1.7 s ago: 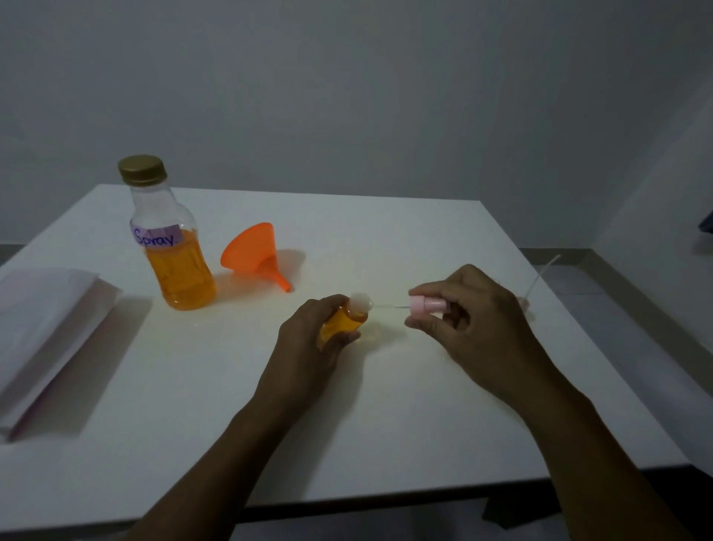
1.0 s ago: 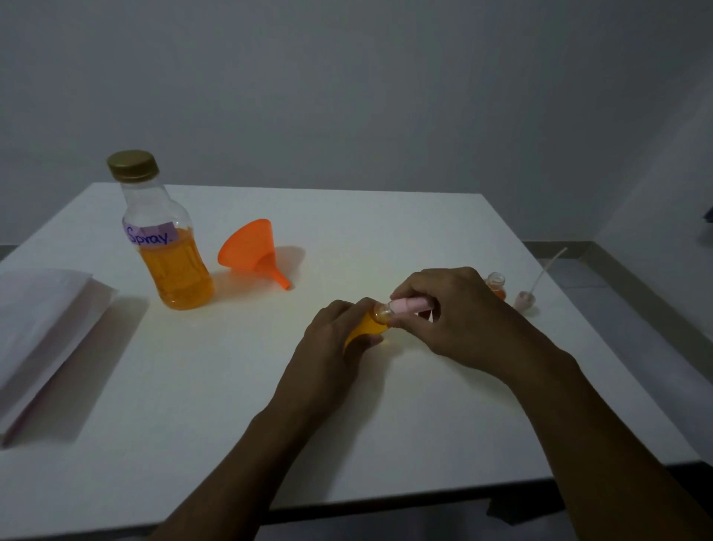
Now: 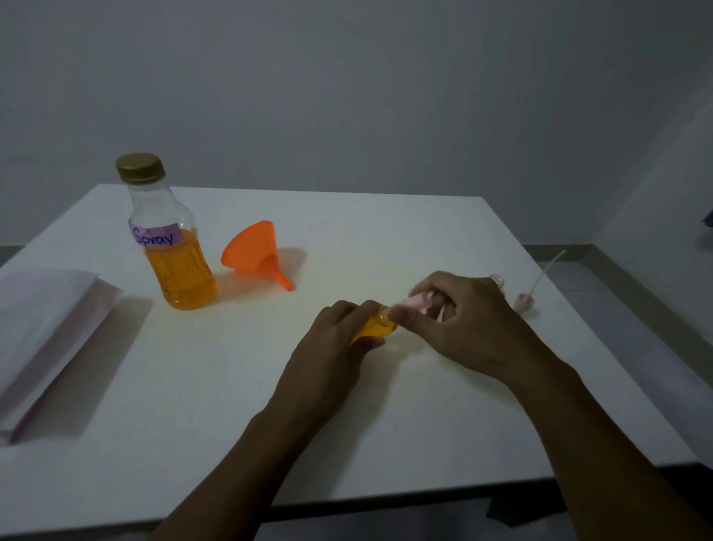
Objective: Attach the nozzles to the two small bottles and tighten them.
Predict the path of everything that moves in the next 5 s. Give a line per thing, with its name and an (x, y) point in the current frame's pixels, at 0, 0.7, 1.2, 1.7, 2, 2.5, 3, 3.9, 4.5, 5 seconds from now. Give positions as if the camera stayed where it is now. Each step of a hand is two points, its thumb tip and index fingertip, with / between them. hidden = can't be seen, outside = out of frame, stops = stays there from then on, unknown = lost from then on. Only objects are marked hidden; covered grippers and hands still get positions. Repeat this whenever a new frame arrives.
smaller spray bottle with orange liquid: (374, 326) (369, 330) (366, 336) (274, 327) (273, 331) stops
pink spray nozzle: (411, 306) (399, 317) (387, 334) (271, 298) stops
larger labeled spray bottle with orange liquid: (495, 284) (495, 284) (495, 284) (495, 284) (495, 284) (495, 284) (488, 308) (361, 355) (382, 362) (401, 372)
whitish spray nozzle: (525, 301) (525, 301) (525, 301) (525, 301) (525, 301) (525, 301) (523, 302) (490, 295) (448, 311) (432, 345)
clear cap of the whitish nozzle: (520, 308) (520, 308) (520, 308) (520, 308) (520, 308) (520, 308) (517, 304) (508, 291) (461, 306) (456, 315)
clear cap of the pink nozzle: (422, 299) (413, 311) (339, 299) (268, 287) stops
left hand: (381, 337)/(385, 307) (374, 341)/(380, 311) (364, 355)/(371, 321) (281, 335)/(272, 311) (293, 344)/(263, 297) (417, 353)/(405, 295) (494, 319)/(479, 292) (380, 371)/(370, 323) (394, 380)/(382, 327) (413, 386)/(403, 332)
right hand: (395, 315)/(410, 298) (390, 322)/(403, 303) (385, 306)/(398, 352) (390, 328)/(408, 351) (416, 354)/(430, 361) (519, 355)/(517, 362) (514, 298)/(519, 300) (489, 301)/(479, 281) (445, 321)/(430, 306) (430, 314)/(434, 341)

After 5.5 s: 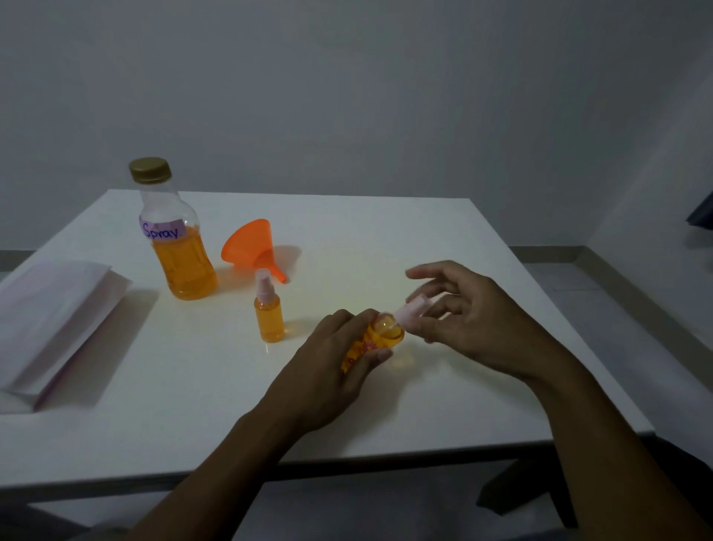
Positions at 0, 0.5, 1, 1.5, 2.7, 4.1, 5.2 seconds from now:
larger labeled spray bottle with orange liquid: (374, 339) (376, 341) (361, 328) (359, 336) (351, 295) (339, 322) (162, 298)
whitish spray nozzle: (410, 313) (411, 316) (389, 305) (375, 296) (361, 263) (363, 297) (148, 262)
clear cap of the whitish nozzle: (420, 305) (422, 310) (400, 296) (440, 262) (459, 266) (375, 286) (143, 252)
left hand: (389, 351)/(382, 310) (391, 353)/(386, 317) (378, 347)/(369, 305) (376, 349)/(366, 285) (371, 282)/(362, 228) (382, 342)/(353, 295) (186, 280)/(140, 247)
right hand: (405, 313)/(406, 286) (401, 323)/(398, 307) (393, 299)/(393, 291) (446, 261)/(440, 254) (450, 265)/(449, 255) (379, 288)/(378, 263) (248, 287)/(266, 273)

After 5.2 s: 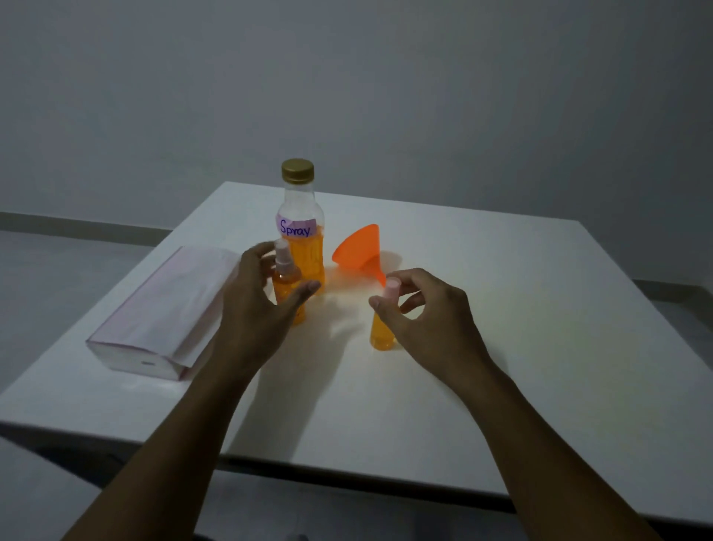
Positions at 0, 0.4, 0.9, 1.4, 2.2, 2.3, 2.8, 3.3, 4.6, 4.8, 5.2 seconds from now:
smaller spray bottle with orange liquid: (383, 329) (416, 334) (465, 342) (477, 348) (476, 350) (475, 347) (474, 322) (469, 318) (424, 347) (326, 344) (277, 337)
pink spray nozzle: (391, 294) (432, 298) (476, 326) (481, 310) (485, 314) (484, 313) (486, 293) (479, 291) (443, 312) (330, 309) (273, 310)
clear cap of the pink nozzle: (393, 284) (438, 289) (494, 312) (586, 294) (592, 301) (593, 301) (609, 297) (620, 296) (451, 297) (331, 294) (270, 299)
left hand: (317, 279)/(276, 242) (425, 356)/(406, 289) (474, 356)/(473, 316) (491, 354)/(474, 280) (516, 350)/(490, 285) (508, 339)/(490, 287) (497, 304)/(499, 261) (494, 303)/(490, 271) (464, 363)/(445, 297) (354, 340)/(339, 311) (302, 340)/(280, 308)
right hand: (377, 295)/(391, 281) (417, 296)/(430, 288) (483, 306)/(485, 306) (573, 293)/(574, 286) (577, 303)/(581, 293) (577, 303)/(581, 293) (591, 298)/(597, 290) (604, 297)/(608, 288) (482, 324)/(488, 267) (473, 332)/(474, 296) (431, 365)/(424, 344)

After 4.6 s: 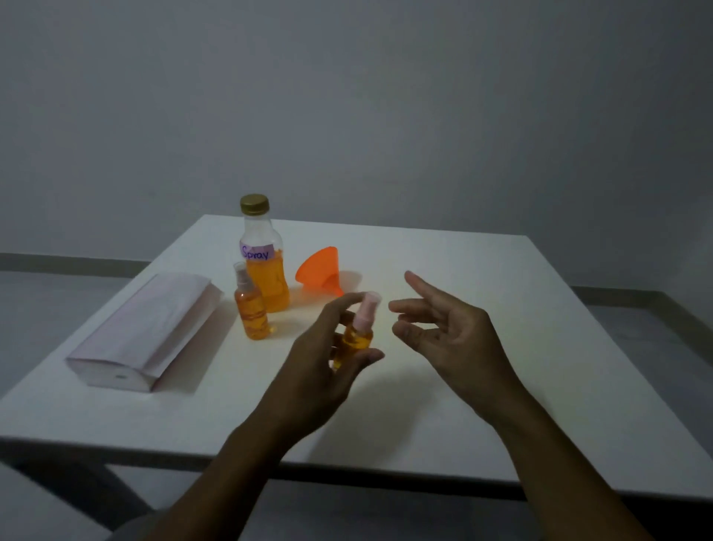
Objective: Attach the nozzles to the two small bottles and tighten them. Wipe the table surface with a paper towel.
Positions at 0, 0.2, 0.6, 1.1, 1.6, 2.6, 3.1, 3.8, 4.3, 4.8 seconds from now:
smaller spray bottle with orange liquid: (354, 346) (278, 351) (239, 349) stops
pink spray nozzle: (365, 315) (278, 319) (232, 324) stops
clear cap of the pink nozzle: (371, 301) (278, 306) (229, 314) stops
white paper towel: (147, 320) (147, 320) (147, 320) (167, 312) (168, 319) (344, 399) (415, 393) (406, 383) (410, 367) (546, 367)
left hand: (379, 355)/(367, 302) (297, 344)/(286, 321) (257, 348)/(239, 322) (162, 355)/(152, 333) (138, 332)/(138, 359) (352, 353)/(374, 363) (393, 331)/(395, 312) (353, 334)/(352, 311) (349, 341)/(349, 319) (351, 337)/(349, 318)
right hand: (397, 322)/(404, 276) (399, 332)/(402, 302) (370, 365)/(366, 347) (333, 406)/(326, 364) (309, 430)/(300, 384) (379, 396)/(362, 375) (421, 376)/(425, 381) (406, 358)/(402, 322) (407, 348)/(401, 321) (545, 358)/(541, 336)

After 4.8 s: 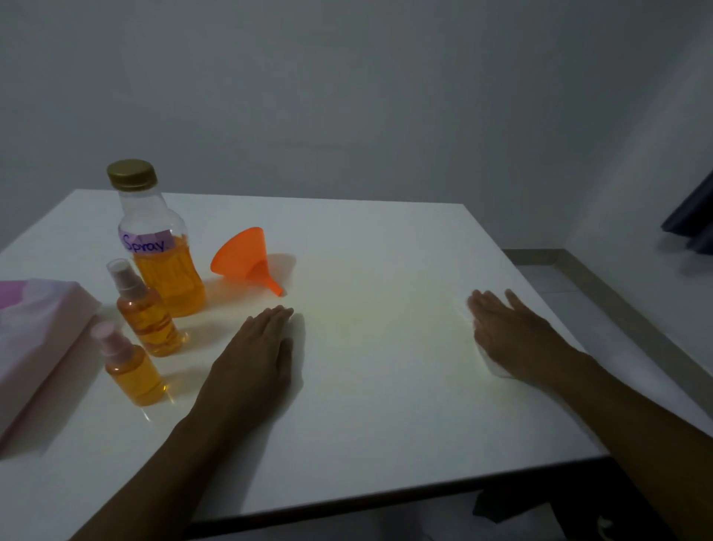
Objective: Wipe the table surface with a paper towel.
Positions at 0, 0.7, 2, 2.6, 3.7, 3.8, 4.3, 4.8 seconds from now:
white paper towel: (490, 337) (316, 338) (396, 351) (384, 343) (438, 286) (418, 283) (335, 340) (449, 368)
left hand: (288, 337)/(285, 313) (292, 337)/(287, 312) (288, 339)/(285, 312) (289, 337)/(288, 313) (287, 338)/(287, 315) (286, 338)/(287, 315) (290, 333)/(286, 312) (289, 358)/(285, 322)
right hand: (492, 331)/(487, 309) (326, 346)/(317, 315) (383, 352)/(379, 312) (368, 353)/(368, 313) (440, 298)/(424, 267) (421, 293)/(406, 266) (342, 372)/(309, 335) (477, 390)/(429, 355)

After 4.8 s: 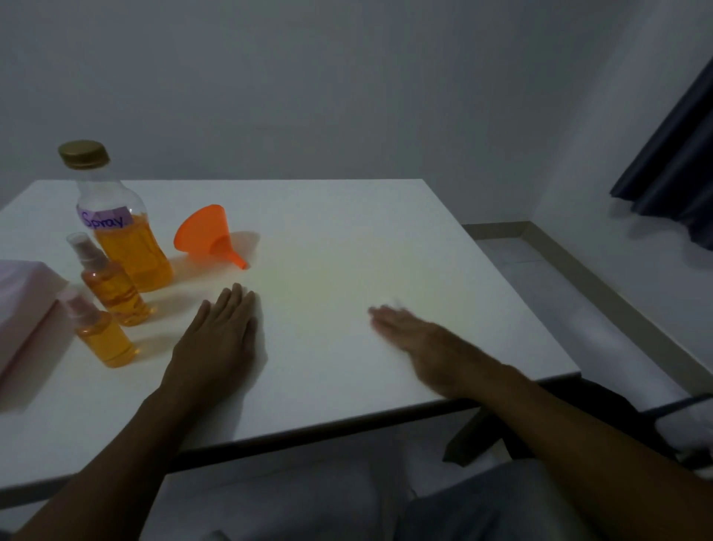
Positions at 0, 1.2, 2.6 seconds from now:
white paper towel: (399, 321) (419, 280) (540, 301)
left hand: (249, 319)/(248, 291) (251, 315)/(246, 288) (454, 336)/(453, 303)
right hand: (424, 339)/(380, 312) (428, 297)/(406, 257) (559, 305)/(546, 286)

